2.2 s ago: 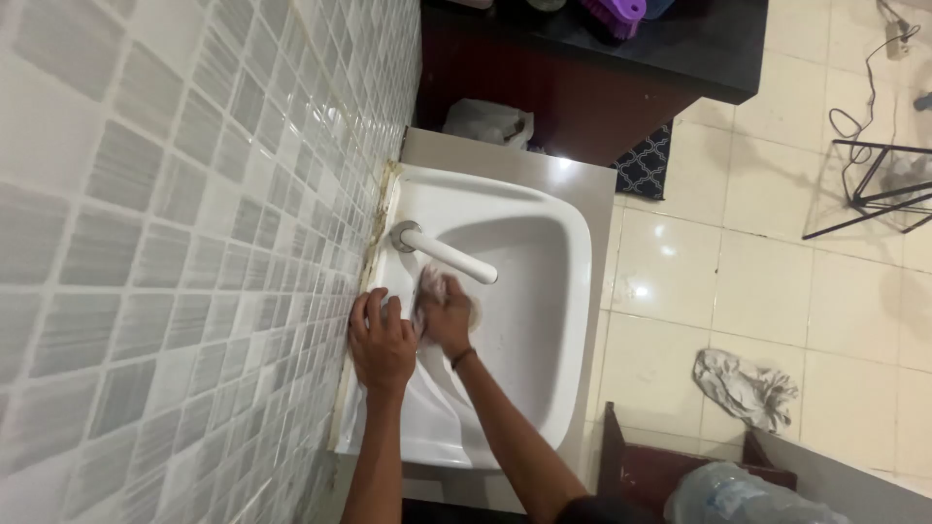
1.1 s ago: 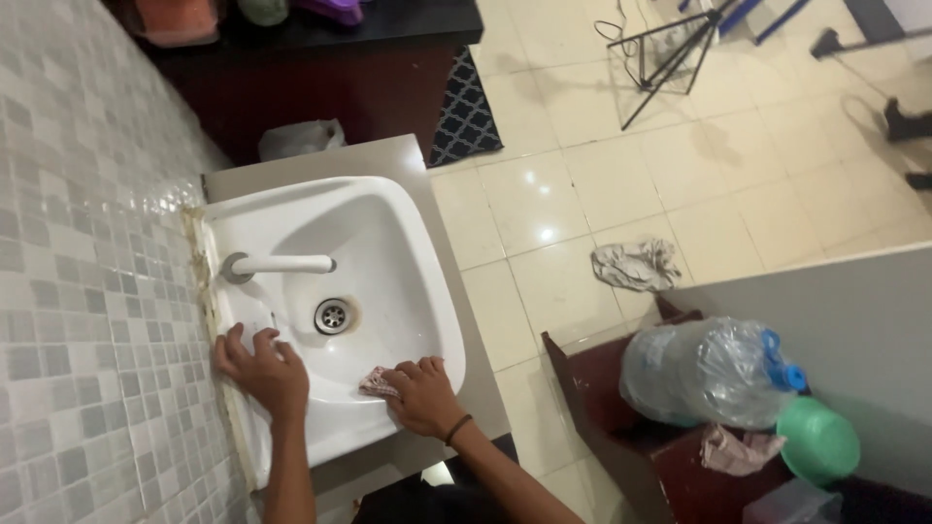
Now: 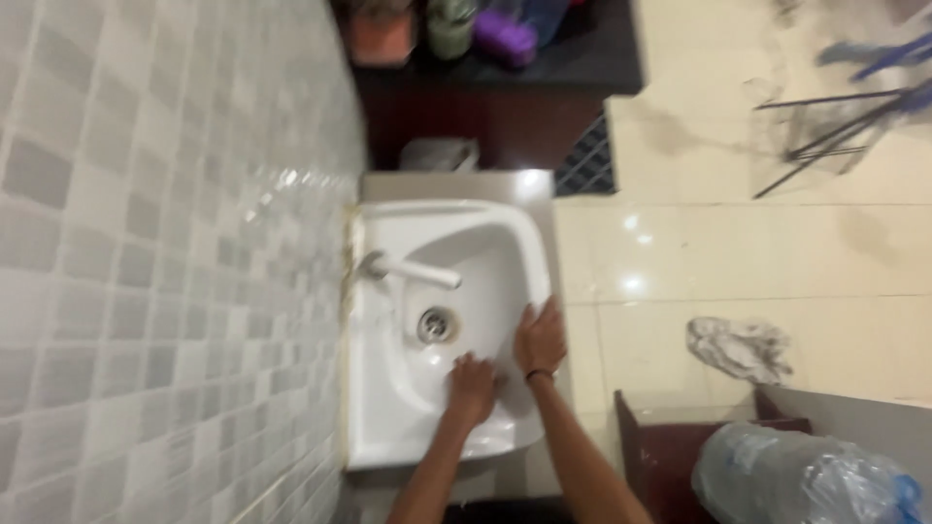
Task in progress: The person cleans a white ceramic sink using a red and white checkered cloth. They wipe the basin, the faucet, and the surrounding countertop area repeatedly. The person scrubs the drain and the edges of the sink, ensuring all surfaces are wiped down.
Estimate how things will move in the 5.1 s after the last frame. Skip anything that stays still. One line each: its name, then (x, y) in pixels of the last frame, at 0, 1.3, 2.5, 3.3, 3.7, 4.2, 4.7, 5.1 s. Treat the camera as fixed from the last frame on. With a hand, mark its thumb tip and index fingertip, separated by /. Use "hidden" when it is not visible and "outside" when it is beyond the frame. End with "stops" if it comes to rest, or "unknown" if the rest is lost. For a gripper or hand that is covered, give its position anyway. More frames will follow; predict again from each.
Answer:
red and white checkered cloth: (492, 376) (517, 371) (514, 252) (504, 273) (492, 287) (503, 314) (529, 248) (540, 237)
left hand: (500, 378)/(488, 364) (517, 383)/(516, 362) (518, 257)/(504, 237) (509, 282)/(495, 261) (488, 299)/(485, 273) (499, 306)/(505, 305) (527, 263)/(523, 236) (536, 245)/(541, 226)
right hand: (531, 307)/(554, 299) (545, 296)/(543, 301) stops

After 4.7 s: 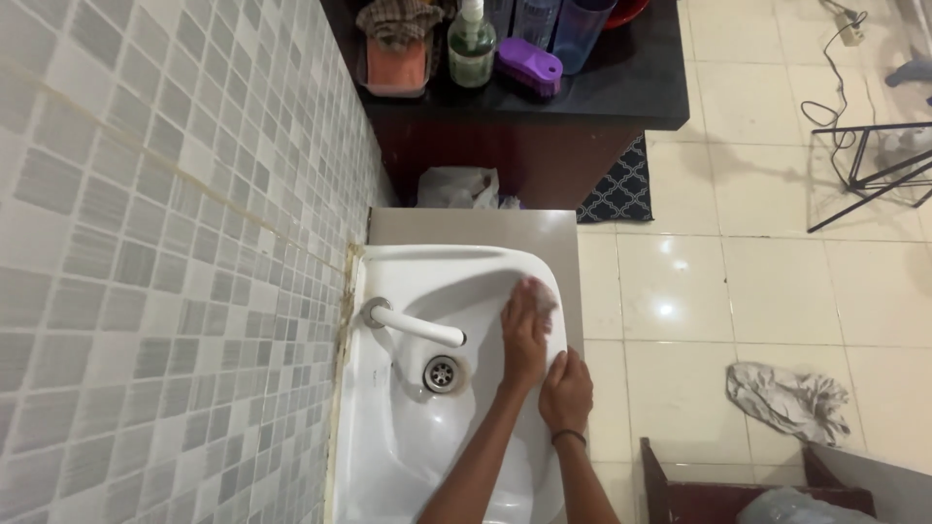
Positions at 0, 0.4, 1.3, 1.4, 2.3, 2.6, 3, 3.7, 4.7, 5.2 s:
red and white checkered cloth: (542, 298) (554, 286) (562, 276) (565, 306) (562, 293) (571, 312) (577, 401) (505, 398) (504, 412) (472, 453)
left hand: (539, 314)/(535, 285) (549, 294)/(555, 274) (555, 293)/(560, 267) (558, 313)/(567, 290) (554, 305)/(562, 283) (559, 324)/(570, 300) (571, 420)/(581, 393) (520, 398)/(515, 377) (510, 399)/(498, 386) (512, 463)/(517, 460)
right hand: (562, 353)/(561, 347) (564, 354)/(565, 349) (574, 352)/(567, 348) (583, 357)/(572, 352) (593, 417)/(583, 427) (593, 418)/(580, 429) (585, 415)/(586, 418) (598, 408)/(585, 426) (600, 407)/(588, 427) (594, 408)/(581, 424)

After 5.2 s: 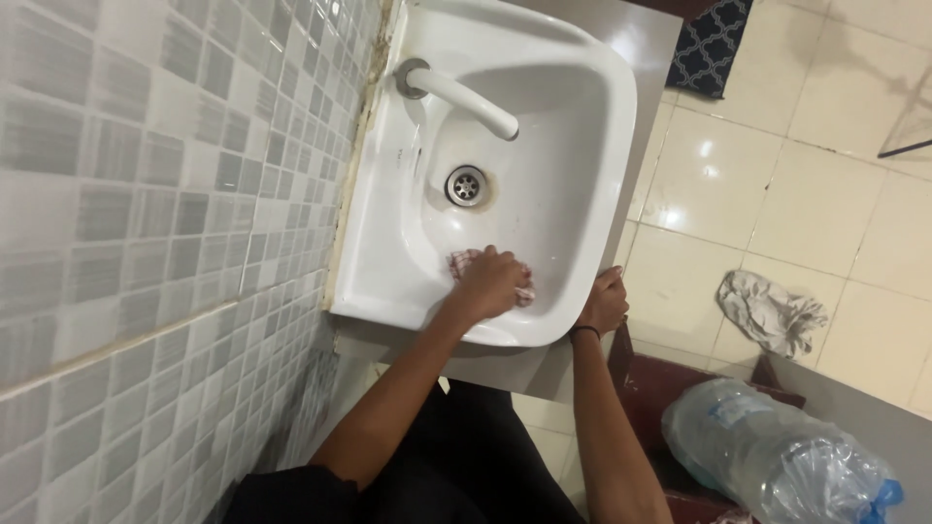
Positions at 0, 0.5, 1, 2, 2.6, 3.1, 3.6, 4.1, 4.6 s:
red and white checkered cloth: (481, 272) (505, 273) (489, 274) (484, 260) (485, 250) (485, 238) (459, 221) (468, 248) (479, 205)
left hand: (518, 291)/(522, 291) (543, 285)/(542, 274) (525, 278)/(522, 268) (533, 261)/(536, 245) (532, 254)/(536, 248) (539, 258)/(537, 223) (517, 206)/(513, 198) (526, 247)/(523, 251) (533, 178)/(530, 177)

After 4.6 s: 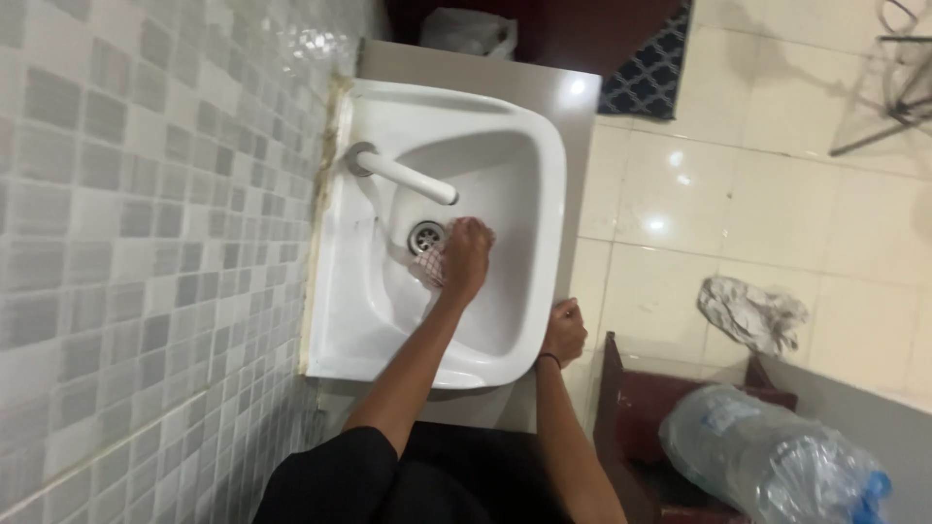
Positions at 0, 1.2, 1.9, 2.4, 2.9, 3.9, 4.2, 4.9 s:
red and white checkered cloth: (435, 261) (476, 293) (464, 267) (443, 278) (413, 257) (408, 229) (417, 240) (406, 164)
left hand: (479, 231)/(477, 230) (466, 302)/(476, 289) (389, 251)/(384, 236) (389, 251)/(381, 238) (391, 249)/(381, 236) (386, 245)/(364, 209) (386, 246)/(365, 213) (387, 233)/(358, 203)
right hand: (570, 302)/(557, 313) (470, 306)/(486, 277) (466, 286)/(458, 276) (443, 295)/(444, 294) (405, 264)/(402, 250) (400, 235)/(406, 219) (404, 247)/(410, 232) (405, 162)/(421, 147)

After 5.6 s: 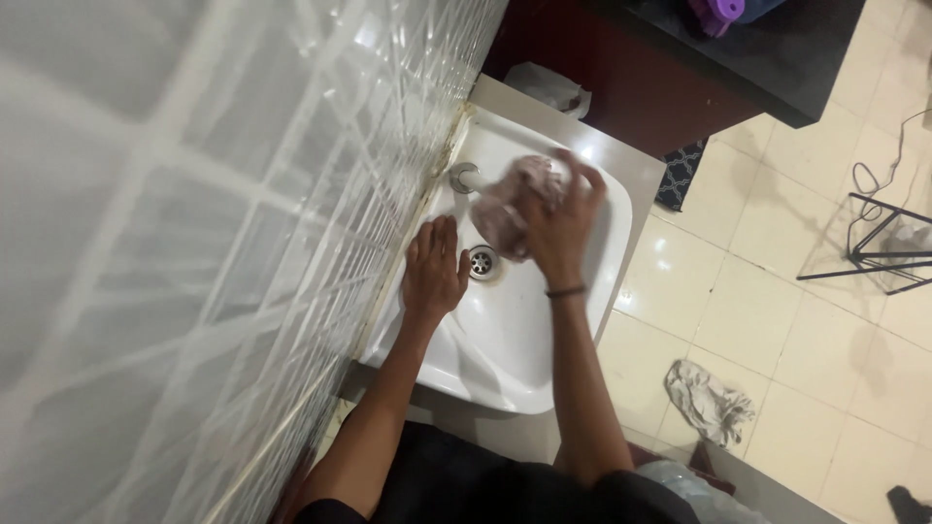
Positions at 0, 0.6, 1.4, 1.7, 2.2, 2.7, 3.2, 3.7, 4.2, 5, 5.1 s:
red and white checkered cloth: (520, 199) (485, 215) (532, 255) (609, 164) (481, 107) (620, 227) (578, 310) (606, 205) (579, 333) (587, 278) (595, 256)
left hand: (466, 254)/(449, 218) (467, 257)/(450, 221) (465, 251)/(450, 214) (465, 252)/(448, 215) (460, 246)/(447, 211) (460, 247)/(445, 209) (456, 250)/(446, 208) (445, 244)/(453, 208) (453, 246)/(457, 208) (445, 247)/(456, 212) (445, 246)/(458, 211)
right hand: (527, 190)/(557, 158) (472, 196)/(486, 183) (515, 259)/(525, 234) (593, 161)/(615, 148) (473, 127)/(486, 98) (603, 224)/(629, 207) (558, 304)/(600, 304) (587, 211)/(622, 185) (565, 326)/(583, 327) (574, 275)/(618, 272) (582, 254)/(630, 250)

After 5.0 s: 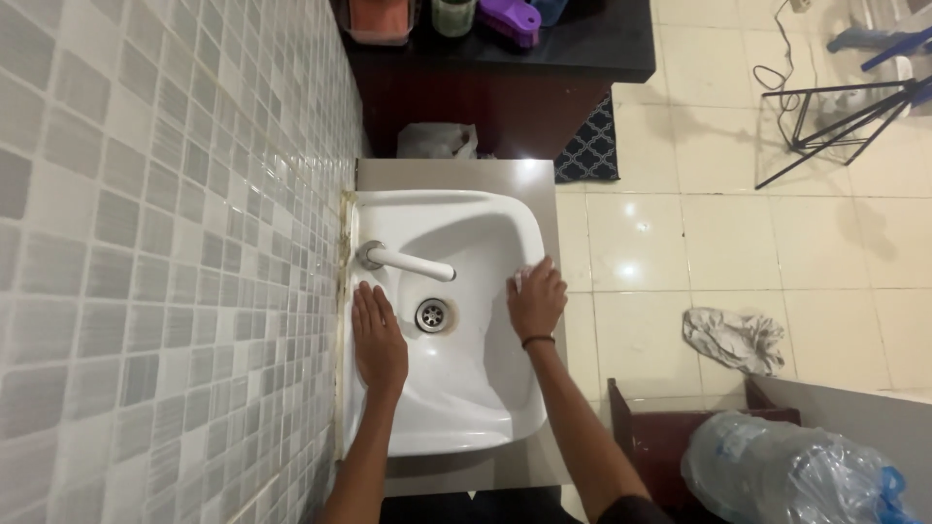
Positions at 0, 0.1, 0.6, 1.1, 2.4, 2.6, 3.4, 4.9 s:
red and white checkered cloth: (523, 279) (519, 258) (522, 243) (505, 399) (510, 351) (507, 254) (532, 313) (540, 264)
right hand: (511, 283)/(546, 262) (508, 262)/(545, 238) (511, 246)/(543, 215) (492, 421)/(494, 394) (505, 365)/(497, 349) (504, 261)/(491, 251) (518, 313)/(511, 297) (521, 275)/(534, 265)

